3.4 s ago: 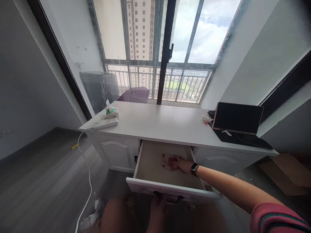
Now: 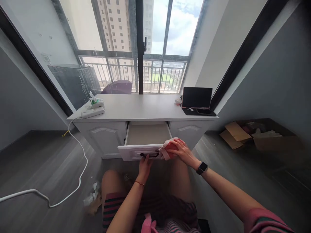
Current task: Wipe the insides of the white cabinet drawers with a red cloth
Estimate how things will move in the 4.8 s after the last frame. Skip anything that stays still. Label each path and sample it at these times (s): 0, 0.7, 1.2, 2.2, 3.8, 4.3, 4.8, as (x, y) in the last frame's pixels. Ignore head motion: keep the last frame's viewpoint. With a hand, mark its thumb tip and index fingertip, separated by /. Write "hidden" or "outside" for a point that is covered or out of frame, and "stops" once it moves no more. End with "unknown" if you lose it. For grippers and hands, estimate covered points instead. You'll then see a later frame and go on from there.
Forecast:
red cloth: (169, 148) (124, 150) (160, 150) (131, 151) (179, 157) (180, 161) (181, 163)
white drawer with black handle: (147, 144) (148, 144) (149, 145) (150, 143) (148, 127) stops
right hand: (172, 151)/(166, 150) (125, 156)/(119, 153) (161, 154)/(155, 152) (134, 150)/(126, 148) (180, 159)/(180, 158) (181, 163)/(182, 161) unknown

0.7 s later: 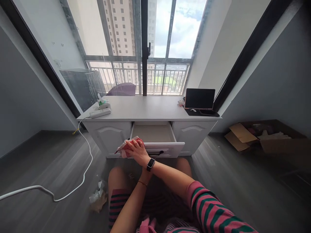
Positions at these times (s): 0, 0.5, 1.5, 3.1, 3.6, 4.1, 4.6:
red cloth: (129, 147) (163, 148) (136, 149) (182, 156) (183, 159) (184, 162) (185, 164)
white drawer with black handle: (152, 142) (153, 143) (154, 141) (152, 127) stops
right hand: (130, 153)/(124, 150) (164, 153)/(159, 150) (138, 147)/(131, 145) (183, 157)/(183, 157) (184, 161)/(185, 160) unknown

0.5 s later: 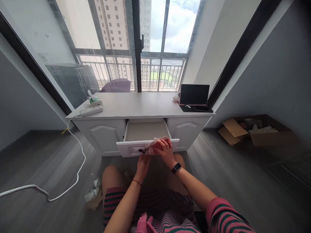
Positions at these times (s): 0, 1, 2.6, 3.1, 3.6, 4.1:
red cloth: (158, 146) (130, 147) (177, 152) (178, 156) (179, 158) (179, 160)
white drawer with black handle: (147, 140) (148, 139) (146, 124) stops
left hand: (149, 155)/(147, 151) (124, 168)/(120, 167) (146, 127)/(145, 126) (150, 146)/(149, 145) (141, 176)/(141, 175) (144, 177)/(142, 175)
right hand: (159, 150)/(153, 147) (132, 145)/(124, 144) (178, 154)/(178, 153) (178, 158)/(179, 156) unknown

